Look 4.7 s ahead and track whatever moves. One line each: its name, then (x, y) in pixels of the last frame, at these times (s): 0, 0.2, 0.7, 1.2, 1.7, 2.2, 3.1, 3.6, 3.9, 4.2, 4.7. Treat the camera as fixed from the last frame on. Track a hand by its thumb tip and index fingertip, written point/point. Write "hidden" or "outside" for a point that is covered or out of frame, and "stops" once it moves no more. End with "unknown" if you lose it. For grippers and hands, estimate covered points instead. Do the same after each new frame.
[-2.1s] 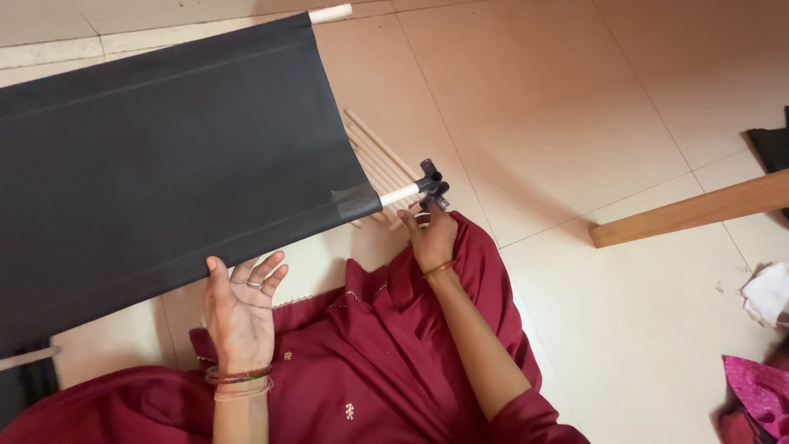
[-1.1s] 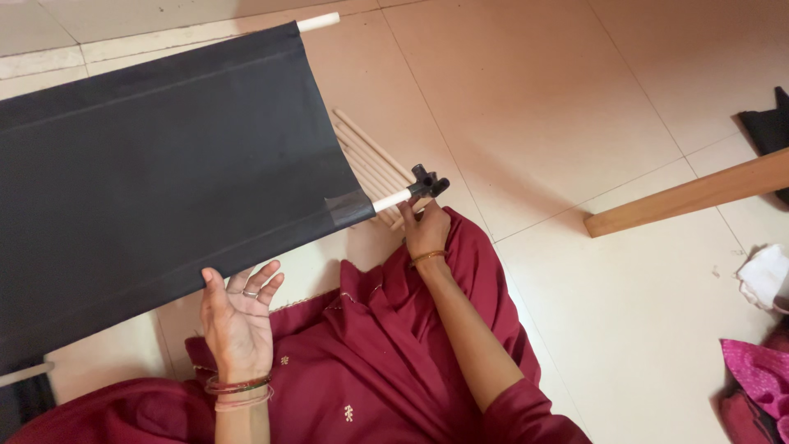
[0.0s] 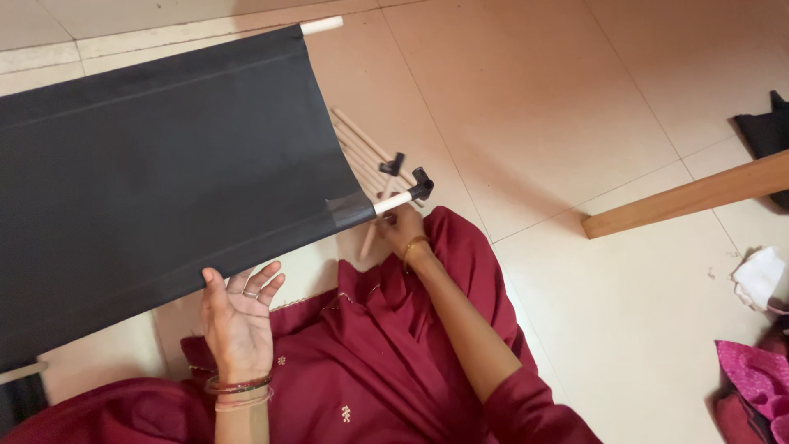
black fabric rack shelf: (150, 187) (147, 187) (128, 199) (121, 200) (107, 188) (109, 178) (108, 210) (103, 205) (94, 201) (101, 197) (102, 198)
short rod with black corner connector: (381, 210) (355, 230) (342, 245) stops
short rod with black corner connector: hidden hidden hidden hidden hidden hidden hidden (328, 241) (356, 226) (418, 227) (403, 210)
plain cream rod: hidden hidden hidden hidden (407, 165) (377, 172) stops
left hand: (205, 272)/(236, 261) (203, 273)/(233, 257) (198, 278)/(232, 269) (195, 275)/(229, 262) (173, 278)/(206, 256) (167, 277)/(204, 269) (181, 281)/(217, 263) (173, 284)/(212, 268) (166, 283)/(205, 271) (172, 280)/(208, 274) (174, 281)/(212, 271)
right hand: (378, 220)/(381, 200) (357, 228)/(359, 220) (403, 186)/(401, 164) (412, 176)/(409, 174) (380, 217)/(382, 214) (400, 214)/(403, 202) (325, 225)/(320, 219) (349, 250)/(339, 239) (368, 237)/(359, 232) (372, 237)/(372, 231) (369, 241)/(368, 235)

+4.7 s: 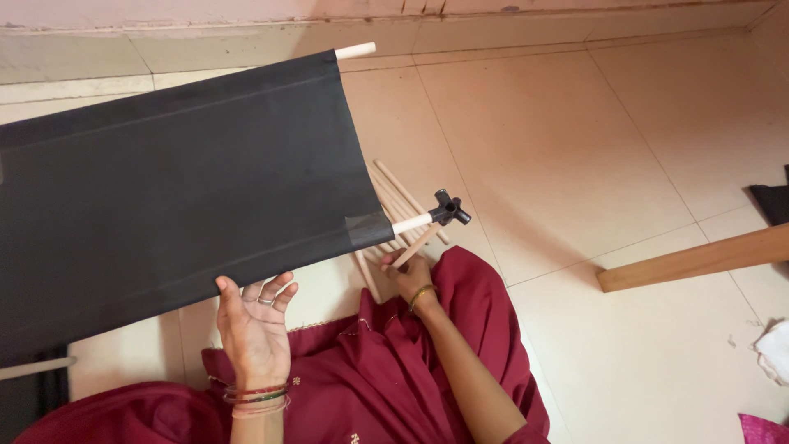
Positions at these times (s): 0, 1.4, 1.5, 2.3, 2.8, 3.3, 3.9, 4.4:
black fabric rack shelf: (170, 200) (165, 194) (164, 192) (144, 171) (156, 173) (171, 179) (168, 180) (178, 204)
short rod with black corner connector: (424, 239) (354, 258) (350, 257) (338, 264) stops
left hand: (217, 280)/(248, 276) (199, 275)/(236, 259) (198, 275)/(235, 259) (164, 269)/(205, 247) (184, 269)/(218, 249) (202, 272)/(238, 256) (200, 272)/(236, 257) (223, 279)/(256, 263)
right hand: (386, 268)/(386, 263) (377, 271)/(381, 262) (375, 276)/(377, 265) (376, 262)/(372, 239) (382, 290)/(392, 264) (384, 295)/(400, 291) (375, 287)/(376, 272) (358, 289)/(363, 268)

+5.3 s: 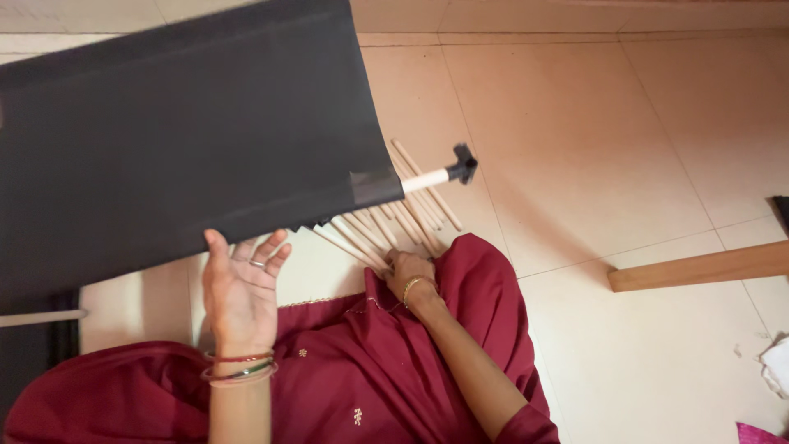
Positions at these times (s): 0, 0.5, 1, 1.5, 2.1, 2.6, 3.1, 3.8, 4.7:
black fabric rack shelf: (182, 138) (171, 132) (182, 135) (188, 151) (184, 150) (203, 158) (198, 157) stops
plain cream rod: (417, 194) (417, 194) (417, 194) (417, 194) (418, 189) (439, 222) stops
left hand: (206, 234)/(245, 223) (190, 236)/(229, 219) (207, 237)/(242, 222) (219, 242)/(254, 232) (218, 241)/(254, 230) (245, 242)/(273, 244) (247, 241)/(271, 247) (251, 241)/(274, 245) (251, 241)/(271, 255)
right hand: (382, 271)/(390, 263) (380, 264)/(387, 257) (402, 242)/(399, 236) (422, 223)/(426, 208) (426, 231)/(435, 219) (421, 232)/(423, 231) (429, 238)/(428, 232) stops

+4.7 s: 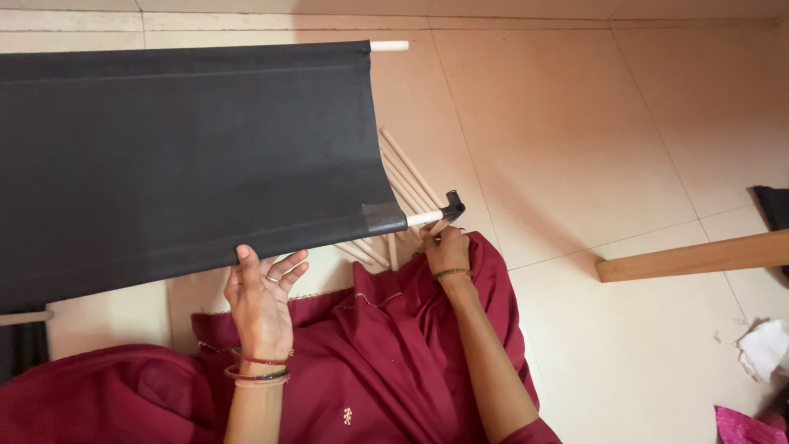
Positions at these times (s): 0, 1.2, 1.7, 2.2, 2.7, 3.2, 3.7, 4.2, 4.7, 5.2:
black fabric rack shelf: (179, 164) (175, 161) (185, 154) (186, 169) (205, 175) (227, 181) (219, 175) (214, 171) (213, 169) (216, 178)
plain cream rod: (436, 228) (427, 229) (424, 227) (437, 246) (433, 249) hidden hidden hidden hidden hidden
plain cream rod: (417, 176) (417, 176) (417, 176) (417, 176) (417, 176) (425, 187) (516, 174) (483, 149) (450, 145) (451, 154)
left hand: (239, 246)/(260, 259) (243, 242)/(265, 252) (247, 237)/(270, 243) (258, 251)/(278, 257) (356, 276)/(353, 269) (468, 245)/(453, 222) (478, 236)/(462, 209) (477, 239)/(455, 225) (476, 239)/(454, 230) (471, 245)/(456, 228)
right hand: (424, 232)/(425, 232) (464, 167)/(439, 201) (446, 181)/(435, 212) (456, 189)/(440, 231) (443, 222)/(443, 219) (438, 220)/(452, 210) (499, 188)/(491, 180) (469, 179)/(462, 176) (451, 186)/(449, 192) (456, 193)/(448, 197)

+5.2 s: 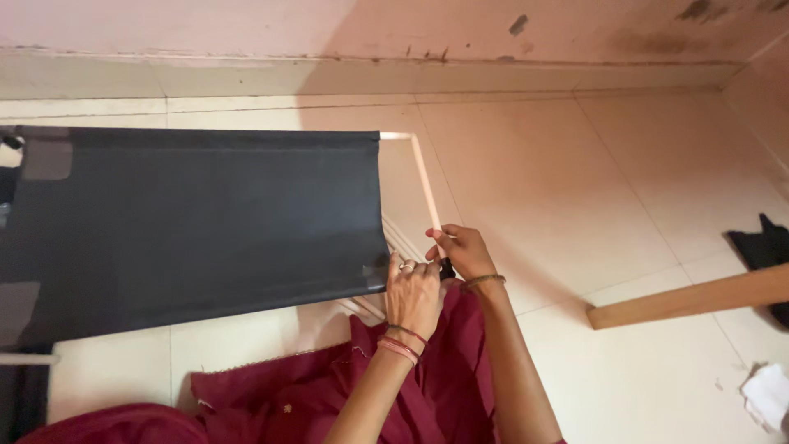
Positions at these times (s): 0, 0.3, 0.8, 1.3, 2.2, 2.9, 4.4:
black fabric rack shelf: (212, 224) (187, 228) (187, 228) (187, 228) (187, 228) (187, 228) (193, 235)
short rod with black corner connector: (355, 308) (355, 308) (355, 308) (312, 301) (302, 349) (470, 201) (401, 148)
left hand: (450, 281)/(435, 265) (419, 316)/(421, 305) (294, 315)/(291, 298) (293, 312)/(281, 299) (294, 351)/(273, 338) (404, 242)/(404, 220) (402, 145)/(394, 138)
right hand: (435, 233)/(429, 237) (462, 227)/(464, 220) (345, 321)/(346, 311) (347, 314)/(339, 290) (321, 362)/(318, 331) (503, 193)/(510, 167) (418, 124)/(413, 126)

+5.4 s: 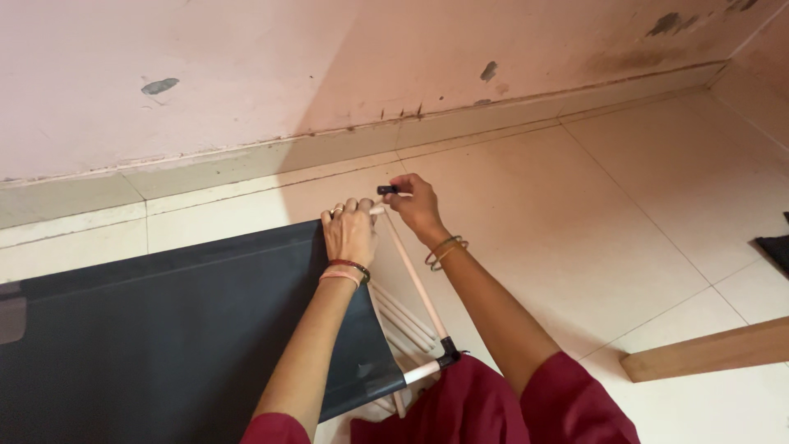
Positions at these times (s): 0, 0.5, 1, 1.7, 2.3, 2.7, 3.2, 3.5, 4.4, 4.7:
short rod with black corner connector: (386, 205) (382, 218) (380, 220) (377, 221) (378, 224) (382, 219) stops
plain cream rod: hidden hidden (421, 364) (422, 363) (425, 368) (424, 366) (426, 367) (430, 376) (431, 385) (431, 384)
plain cream rod: (415, 274) (415, 274) (415, 274) (415, 274) (415, 274) (420, 287) (420, 283) (416, 284) stops
right hand: (389, 197)/(393, 184) (391, 194)/(385, 187) (388, 201)/(385, 196) (390, 206)/(383, 199) (385, 203)/(382, 197) (394, 208)/(391, 196) (393, 236)/(386, 233) stops

